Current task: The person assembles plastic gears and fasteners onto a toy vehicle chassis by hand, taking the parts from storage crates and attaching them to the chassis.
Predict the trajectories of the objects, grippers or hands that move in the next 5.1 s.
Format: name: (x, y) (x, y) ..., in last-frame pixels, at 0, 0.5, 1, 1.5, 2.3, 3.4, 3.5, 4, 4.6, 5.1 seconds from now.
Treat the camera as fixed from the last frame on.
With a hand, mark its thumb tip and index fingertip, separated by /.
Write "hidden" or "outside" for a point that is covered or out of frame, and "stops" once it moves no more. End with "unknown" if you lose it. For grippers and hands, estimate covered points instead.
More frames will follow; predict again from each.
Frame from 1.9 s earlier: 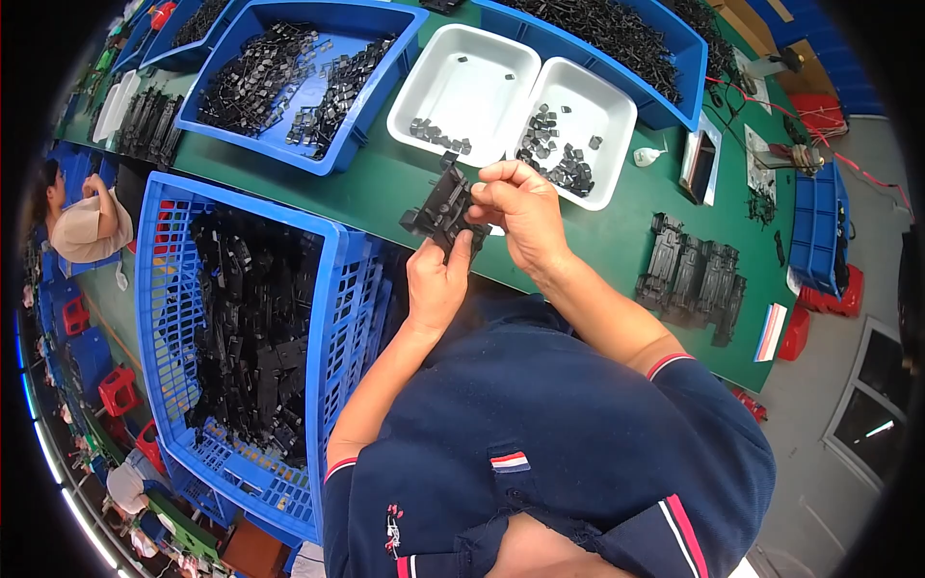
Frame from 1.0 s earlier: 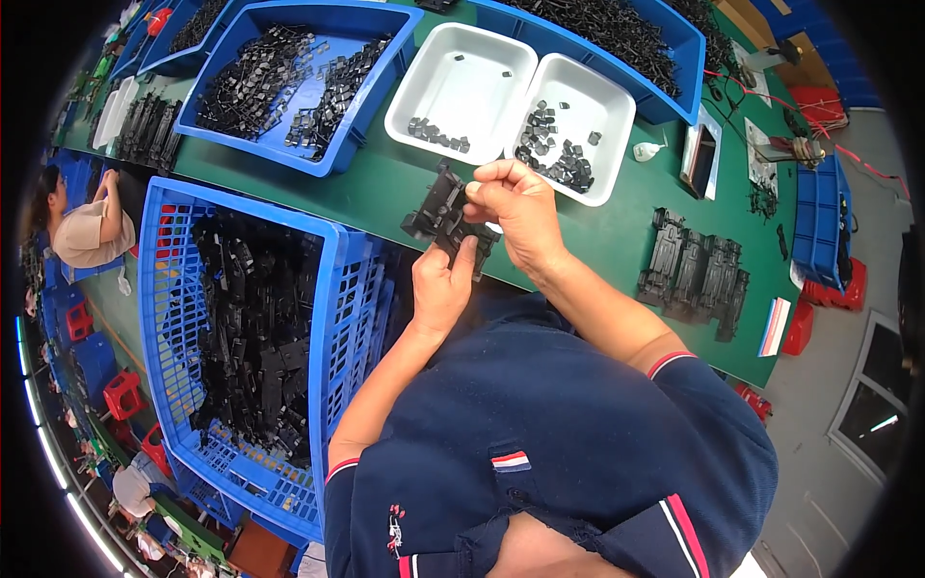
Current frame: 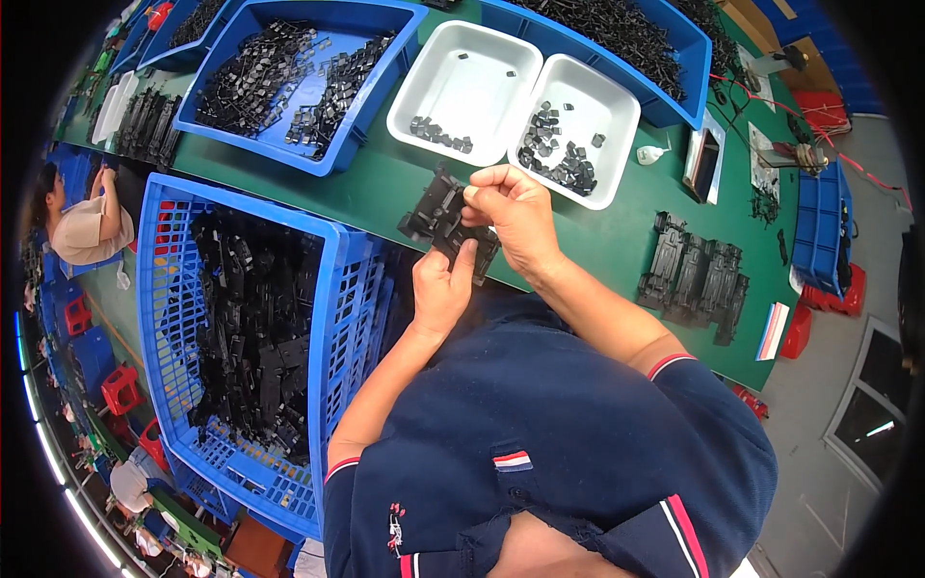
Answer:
left hand: (472, 243)/(467, 240) (466, 237)/(461, 222) (463, 229)/(460, 219) (450, 230)/(451, 218) (452, 236)/(453, 228) (467, 246)/(466, 242) (468, 246)/(467, 242) (469, 245)/(466, 241) (464, 240)/(464, 234) (447, 235)/(451, 222)
right hand: (469, 190)/(474, 182) (461, 186)/(463, 179) (455, 181)/(456, 175) (491, 122)/(484, 114) (455, 184)/(453, 200) (466, 194)/(468, 208) (466, 194)/(468, 208) (466, 190)/(467, 205) (455, 182)/(457, 198) (472, 124)/(478, 121)

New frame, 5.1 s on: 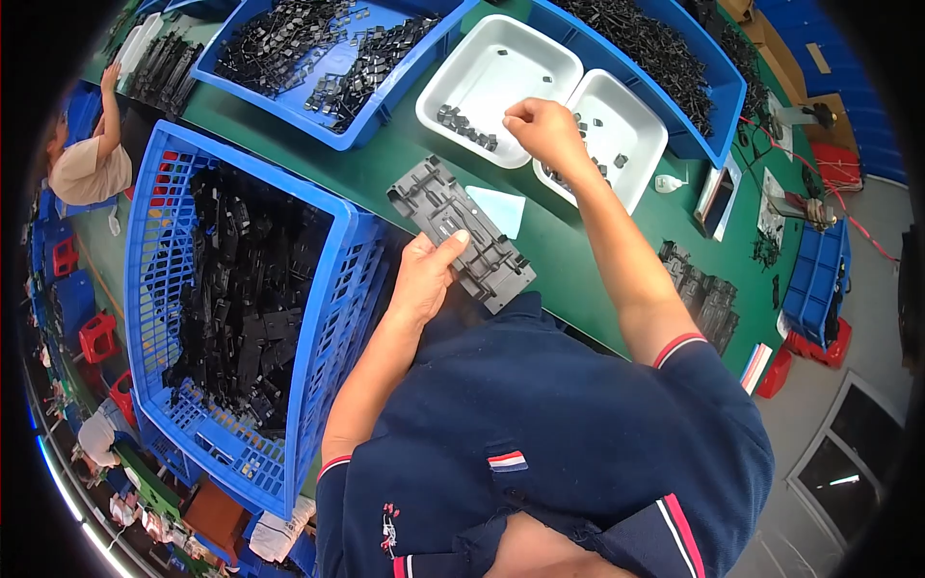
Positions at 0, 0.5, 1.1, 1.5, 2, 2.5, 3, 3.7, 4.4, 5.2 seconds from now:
black plastic toy car chassis: (461, 234) (460, 238) (464, 227) (468, 228) (469, 229) (470, 229) (473, 224) (478, 198) stops
small black plastic clip: hidden hidden (520, 170) (523, 202) (512, 207) (510, 208) (497, 202) (479, 219) (481, 226) (480, 227)
left hand: (463, 232)/(468, 219) (456, 233)/(464, 222) (467, 225)/(470, 214) (473, 226)/(476, 216) (474, 227)/(476, 219) (475, 227)/(479, 219) (481, 228)/(484, 218) (494, 236)/(494, 230) (489, 241)/(491, 232) (489, 245)/(489, 240)
right hand: (503, 123)/(509, 121) (497, 139)/(496, 134) (526, 174)/(517, 165) (526, 203)/(528, 200) (520, 210)/(517, 205) (518, 207)/(515, 202) (510, 210)/(506, 201) (493, 233)/(488, 223) (497, 236)/(493, 230) (496, 236)/(491, 231)

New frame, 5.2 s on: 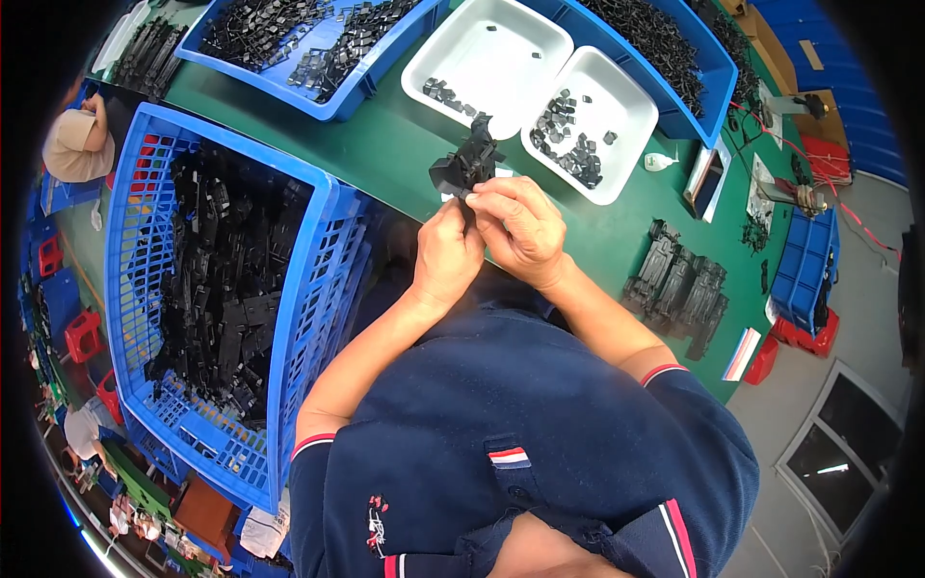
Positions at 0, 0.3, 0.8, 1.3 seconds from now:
black plastic toy car chassis: (468, 171) (469, 172) (461, 172) (481, 188)
left hand: (475, 216)/(475, 210) (474, 217)/(474, 211) (477, 217)/(474, 213) (488, 198)/(496, 192)
right hand: (483, 204)/(479, 197) (482, 205)/(478, 198) (475, 198)/(470, 186) (507, 231)/(533, 182)

